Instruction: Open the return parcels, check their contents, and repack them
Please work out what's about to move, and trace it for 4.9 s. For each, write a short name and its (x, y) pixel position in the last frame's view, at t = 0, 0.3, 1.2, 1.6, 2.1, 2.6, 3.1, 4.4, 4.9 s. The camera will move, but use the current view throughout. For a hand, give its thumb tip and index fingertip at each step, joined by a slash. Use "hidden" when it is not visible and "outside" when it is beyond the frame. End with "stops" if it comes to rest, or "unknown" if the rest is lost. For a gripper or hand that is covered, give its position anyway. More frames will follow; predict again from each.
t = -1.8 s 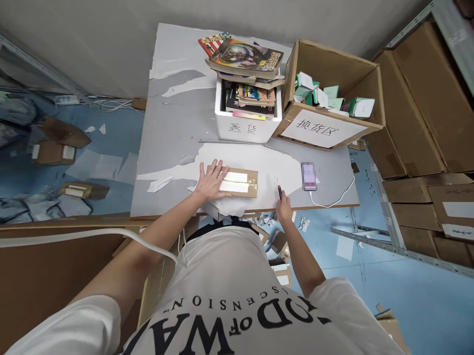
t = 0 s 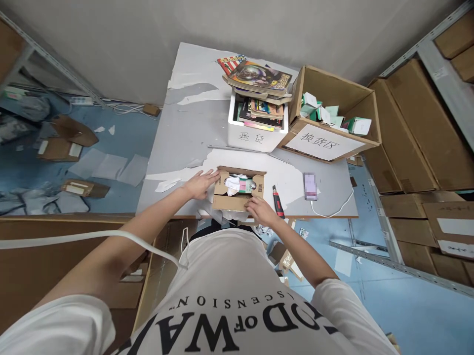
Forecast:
crumpled white packing paper: (234, 184) (234, 184) (234, 184) (235, 186) (233, 189) (236, 189) (235, 191) (221, 154) (183, 184)
left hand: (207, 194)/(220, 178) (235, 191)/(234, 193) (224, 193)/(219, 171) (228, 185)/(232, 179) (232, 196)/(228, 181) (230, 202)/(228, 189) (231, 200)/(228, 190) (218, 157)/(213, 143) (181, 183)/(157, 171)
right hand: (248, 209)/(245, 204) (249, 191)/(245, 192) (259, 190)/(255, 182) (251, 186)/(246, 176) (246, 194)/(239, 185) (243, 201)/(243, 188) (246, 202)/(238, 190) (233, 145)/(236, 146) (194, 163)/(203, 151)

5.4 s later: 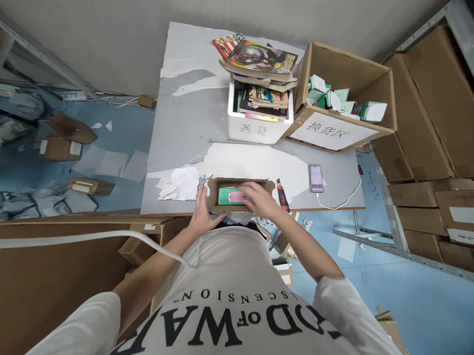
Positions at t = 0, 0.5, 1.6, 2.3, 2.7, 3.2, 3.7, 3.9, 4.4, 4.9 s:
small brown cardboard parcel box: (238, 195) (242, 194) (241, 151) stops
green and white product box: (235, 196) (238, 194) (255, 193) (245, 192) (248, 193) (250, 191) (250, 189) (249, 190) stops
left hand: (223, 214)/(209, 189) (223, 208)/(225, 211) (226, 174)/(230, 160) (247, 200)/(250, 184) (246, 202)/(244, 184) (246, 200)/(246, 183) (246, 199)/(247, 181) (250, 201)/(248, 183) (250, 202)/(250, 187) unknown
right hand: (246, 201)/(238, 193) (227, 203)/(220, 191) (256, 201)/(259, 191) (246, 203)/(242, 190) (265, 199)/(257, 194) (258, 205)/(253, 203) (264, 197)/(250, 188) (260, 190)/(251, 184) (250, 192)/(252, 184) (247, 194)/(250, 182)

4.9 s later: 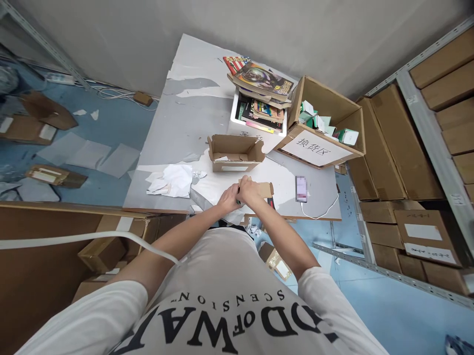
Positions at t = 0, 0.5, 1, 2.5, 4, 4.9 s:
green and white product box: (241, 192) (240, 191) (240, 191) (274, 178) stops
pink thermos bottle: (240, 192) (240, 190) (257, 175) (281, 172) (255, 170) (257, 175)
right hand: (240, 194)/(244, 183) (242, 196)/(243, 185) (269, 165)/(266, 150) (309, 157)/(301, 146) (270, 150)/(272, 146) (276, 156)/(278, 150)

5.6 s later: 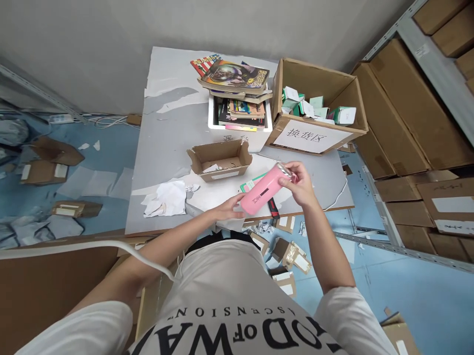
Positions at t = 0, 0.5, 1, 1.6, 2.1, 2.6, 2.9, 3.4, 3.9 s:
green and white product box: (253, 184) (262, 182) (230, 194) (222, 203) (218, 200) (222, 200) stops
pink thermos bottle: (264, 189) (303, 180) (260, 179) (226, 200) (218, 199) (222, 198) stops
left hand: (248, 215)/(251, 195) (252, 198)/(252, 179) (226, 208)/(224, 191) (223, 210)/(221, 194) (226, 210)/(218, 190) (226, 212)/(221, 192) stops
right hand: (280, 180)/(288, 169) (314, 182)/(329, 178) (277, 184)/(292, 176) (226, 209)/(224, 198) (221, 208)/(218, 200) (229, 202)/(226, 202) (232, 202)/(230, 204) (238, 205)/(233, 205) (235, 204)/(232, 201)

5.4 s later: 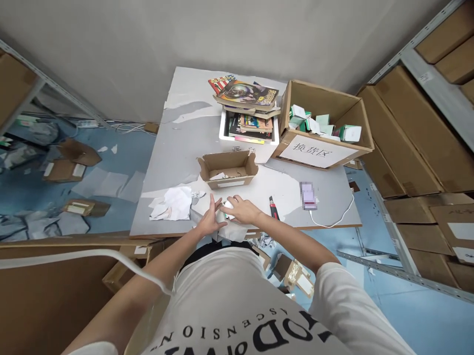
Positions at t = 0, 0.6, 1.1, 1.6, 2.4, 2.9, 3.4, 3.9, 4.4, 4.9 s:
small brown cardboard parcel box: (228, 169) (228, 169) (228, 169) (228, 169) (234, 193) (234, 193) (232, 210) (234, 191) stops
red and black utility knife: (273, 209) (273, 209) (273, 209) (273, 209) (273, 209) (273, 209) (273, 209) (273, 208) (272, 208) (226, 187)
green and white product box: (224, 210) (382, 95) (344, 114) (324, 124) stops
left hand: (227, 223)/(211, 194) (211, 222)/(206, 208) (197, 241)/(196, 232) (201, 200)/(198, 194) (215, 206)/(213, 197) (212, 216)/(211, 204) (216, 210)/(208, 203) (222, 193)/(211, 188) (224, 206)/(229, 195) (223, 209)/(228, 195)
right hand: (230, 222)/(221, 210) (392, 104)/(419, 95) unknown

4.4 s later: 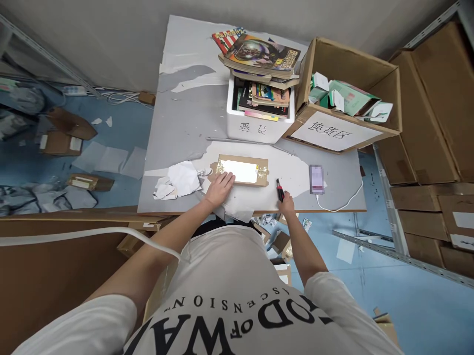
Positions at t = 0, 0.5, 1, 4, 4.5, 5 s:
small brown cardboard parcel box: (241, 171) (241, 171) (239, 170) (266, 196) (297, 225) (318, 245)
red and black utility knife: (280, 191) (235, 168) (240, 168) hidden (279, 195) (279, 195)
crumpled white packing paper: (178, 179) (178, 179) (178, 179) (222, 169) (250, 205) (270, 231)
right hand: (280, 200)/(285, 191) (243, 174)/(230, 166) (249, 173)/(233, 168) (292, 211)/(299, 198) unknown

